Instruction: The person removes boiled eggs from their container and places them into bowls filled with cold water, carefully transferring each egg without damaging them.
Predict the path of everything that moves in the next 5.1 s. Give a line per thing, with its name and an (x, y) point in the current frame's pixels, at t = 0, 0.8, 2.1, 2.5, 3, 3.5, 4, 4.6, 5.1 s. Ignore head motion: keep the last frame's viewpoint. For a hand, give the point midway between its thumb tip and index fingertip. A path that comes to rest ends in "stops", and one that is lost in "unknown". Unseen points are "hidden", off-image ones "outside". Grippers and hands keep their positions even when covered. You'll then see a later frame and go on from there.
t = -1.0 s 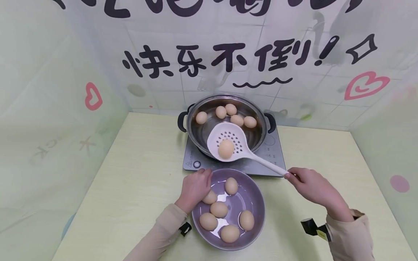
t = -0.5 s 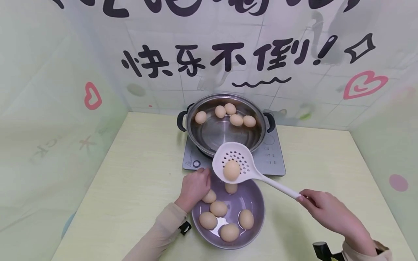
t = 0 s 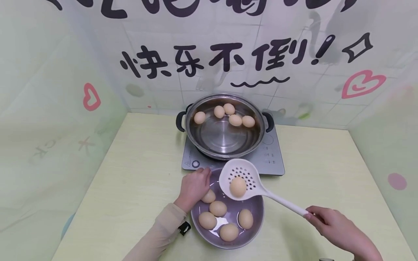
white slotted spoon: (259, 189) (261, 198) (260, 191) (260, 168) (257, 121) (236, 110) (227, 114) (222, 123) (221, 130)
brown egg: (238, 187) (235, 199) (233, 208) stops
brown egg: (200, 117) (200, 117) (200, 117) (200, 117) (200, 117) (200, 117) (200, 117) (196, 128) (198, 133)
right hand: (298, 216) (298, 221) (301, 212) (299, 195) (286, 151) (258, 134) (248, 134) (245, 142) (246, 148)

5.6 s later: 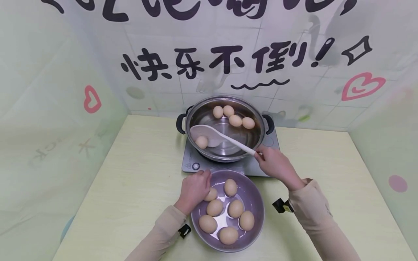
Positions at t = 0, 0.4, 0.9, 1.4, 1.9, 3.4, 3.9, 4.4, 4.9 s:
white slotted spoon: (221, 136) (225, 143) (230, 145) (232, 145) (242, 137) (262, 193) (260, 201) (259, 199) (259, 196)
brown egg: (202, 142) (208, 149) (212, 150) (214, 149) (223, 139) (242, 199) (240, 210) (231, 214) (231, 214)
right hand: (249, 155) (253, 160) (260, 162) (264, 161) (275, 159) (305, 222) (302, 227) (299, 224) (300, 221)

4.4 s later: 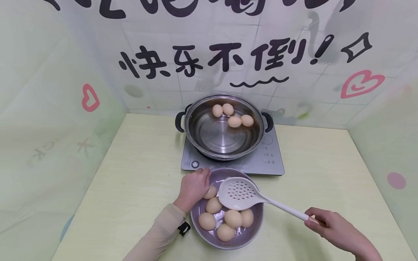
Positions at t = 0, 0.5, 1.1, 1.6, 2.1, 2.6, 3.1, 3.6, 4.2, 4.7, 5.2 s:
white slotted spoon: (259, 197) (258, 194) (263, 151) (258, 113) (250, 113) (246, 118) (238, 126) (232, 135) (231, 143) (233, 145) (235, 145)
brown egg: (234, 122) (234, 122) (234, 122) (234, 122) (229, 119) (223, 123) (217, 132) (209, 143) (211, 148) (213, 147) (215, 145)
right hand: (298, 222) (299, 218) (299, 182) (285, 143) (272, 137) (268, 140) (263, 147) (260, 154) (260, 163) (262, 164) (265, 166)

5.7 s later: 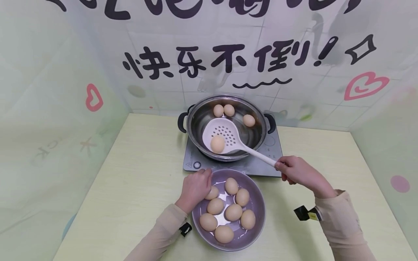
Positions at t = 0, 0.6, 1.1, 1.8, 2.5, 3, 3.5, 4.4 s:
white slotted spoon: (239, 145) (252, 149) (259, 176) (259, 190) (259, 189) (263, 154) (266, 118) (260, 124)
brown egg: (217, 144) (231, 147) (234, 176) (231, 195) (221, 213) stops
brown egg: (249, 120) (249, 120) (249, 120) (249, 120) (249, 120) (249, 120) (249, 120) (250, 130)
right hand: (270, 168) (286, 179) (298, 207) (298, 220) (297, 217) (300, 186) (290, 147) (285, 145)

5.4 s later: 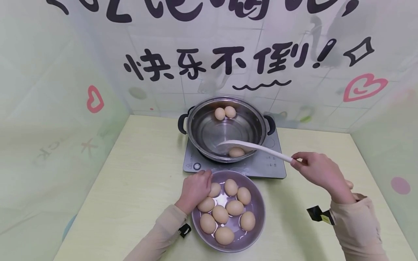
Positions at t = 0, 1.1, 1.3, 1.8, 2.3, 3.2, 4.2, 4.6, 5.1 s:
white slotted spoon: (253, 146) (244, 148) (240, 148) (238, 147) (244, 144) (266, 183) (265, 201) (266, 178) (259, 121)
brown egg: (236, 152) (223, 151) (218, 150) (216, 148) (221, 145) (239, 186) (239, 230) stops
right hand: (284, 161) (274, 165) (271, 165) (270, 164) (277, 165) (310, 212) (308, 223) (304, 204) (283, 150)

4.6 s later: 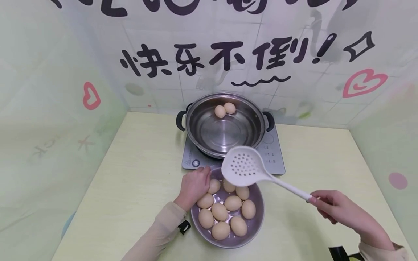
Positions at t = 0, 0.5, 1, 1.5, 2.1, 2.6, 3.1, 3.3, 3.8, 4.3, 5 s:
white slotted spoon: (265, 175) (258, 118) (245, 108) (236, 111) (233, 124) (233, 136) (233, 144) (233, 144) (233, 145) (233, 144) (240, 141)
brown egg: (220, 112) (220, 112) (220, 112) (220, 114) (218, 128) (213, 143) (214, 148) (214, 148) (214, 147) (214, 146) (218, 141)
right hand: (303, 201) (282, 147) (263, 136) (255, 137) (256, 146) (261, 156) (261, 162) (261, 164) (263, 165) (265, 162) (274, 164)

